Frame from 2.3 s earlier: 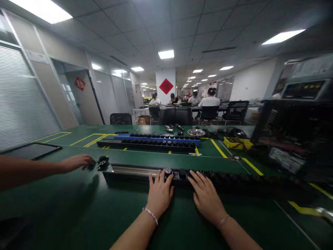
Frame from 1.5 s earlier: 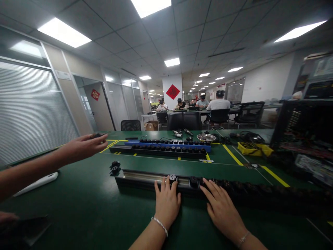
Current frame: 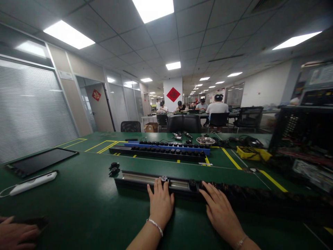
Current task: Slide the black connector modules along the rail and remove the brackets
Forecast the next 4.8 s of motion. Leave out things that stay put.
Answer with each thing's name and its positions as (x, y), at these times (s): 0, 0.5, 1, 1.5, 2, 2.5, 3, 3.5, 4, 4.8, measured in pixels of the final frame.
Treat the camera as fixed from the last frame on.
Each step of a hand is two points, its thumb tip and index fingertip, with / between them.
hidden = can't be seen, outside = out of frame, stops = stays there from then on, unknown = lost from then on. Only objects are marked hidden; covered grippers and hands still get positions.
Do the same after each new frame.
black socket module: (164, 180) (163, 180) (163, 179) (163, 179) (161, 179) (159, 178) (157, 178) (154, 178) (153, 178) (150, 177)
left hand: (170, 193)/(167, 183) (170, 192)/(166, 182) (171, 191)/(168, 181) (169, 188)/(168, 179) (167, 187)/(166, 178) (165, 186)/(164, 178) (162, 185)/(161, 177) (158, 183)/(158, 177) (157, 182)/(157, 177) (154, 181)/(154, 176)
right hand: (211, 203)/(199, 190) (211, 203)/(199, 190) (210, 197)/(203, 191) (211, 195)/(206, 191) (213, 196)/(209, 192) stops

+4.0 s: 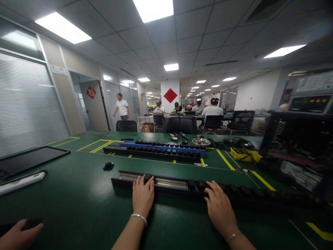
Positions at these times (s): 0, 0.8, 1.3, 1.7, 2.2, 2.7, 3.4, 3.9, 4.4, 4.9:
black socket module: (148, 178) (145, 177) (143, 177) (141, 176) (139, 176) (141, 177) (140, 176) (140, 176) (136, 175) (130, 174)
left hand: (152, 182)/(153, 177) (149, 182)/(150, 176) (147, 181)/(148, 176) (145, 180)/(145, 175) (144, 180)/(145, 176) (145, 180)/(145, 176) (145, 180)/(145, 175) (144, 180)/(145, 175) (140, 179)/(141, 174) (134, 177)/(134, 173)
right hand: (208, 197)/(204, 192) (208, 197)/(204, 191) (207, 197)/(204, 191) (207, 198)/(205, 191) (208, 197)/(204, 192) (214, 196)/(208, 192) (217, 195)/(211, 192) (213, 195)/(210, 191) (209, 195)/(210, 191) (209, 194)/(210, 191)

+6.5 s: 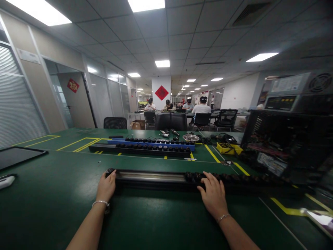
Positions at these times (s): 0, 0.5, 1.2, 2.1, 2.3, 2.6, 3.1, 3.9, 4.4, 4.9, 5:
black socket module: (111, 172) (104, 172) (79, 187) stops
black socket module: (189, 176) (189, 176) (189, 176) (191, 176) (190, 176) (187, 176) (179, 175) (170, 175) (166, 175) (162, 175) (160, 175)
left hand: (113, 172)/(115, 170) (107, 173)/(109, 171) (90, 181)/(84, 183) (192, 178)/(188, 170) (191, 177)/(188, 172) (188, 177)/(185, 172) (182, 177)/(179, 171) (174, 176)/(172, 171) (169, 177)/(167, 171) (165, 176)/(163, 171) (163, 176)/(162, 171)

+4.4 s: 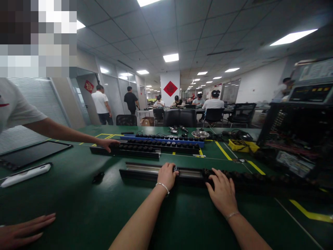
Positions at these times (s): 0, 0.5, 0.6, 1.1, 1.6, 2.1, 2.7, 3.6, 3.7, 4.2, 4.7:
black socket module: (174, 169) (170, 169) (168, 170) (160, 169) (154, 169) (149, 167) (146, 167) (140, 167) (140, 167) (135, 166) (131, 166)
left hand: (177, 172)/(175, 166) (173, 171)/(171, 166) (171, 171)/(170, 166) (162, 170)/(161, 164) (155, 168)/(155, 164) (150, 168)/(151, 163) (147, 167)/(148, 163) (142, 167)/(143, 163) (141, 167)/(142, 163) (137, 167)/(138, 163) (133, 166)/(134, 163)

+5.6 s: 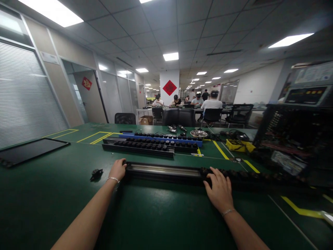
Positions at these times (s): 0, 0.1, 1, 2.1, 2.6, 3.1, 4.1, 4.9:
black socket module: (123, 163) (122, 163) hidden (107, 172) stops
black socket module: (204, 172) (204, 172) (204, 172) (201, 173) (202, 173) (196, 172) (185, 171) (178, 170)
right hand: (207, 181)/(206, 179) (207, 181)/(206, 179) (207, 181)/(206, 179) (211, 182)/(211, 171) (211, 182)/(209, 171) (212, 182)/(208, 171) (207, 181)/(207, 177) (206, 181)/(207, 178)

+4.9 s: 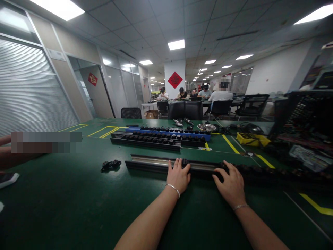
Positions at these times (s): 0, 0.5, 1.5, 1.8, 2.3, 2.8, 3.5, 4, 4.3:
black socket module: (185, 163) (180, 162) (169, 161) (165, 161) hidden hidden (151, 160) (148, 160) (146, 159)
left hand: (191, 174)/(190, 166) (185, 173)/(185, 166) (174, 171)/(173, 163) (171, 170)/(170, 163) unknown

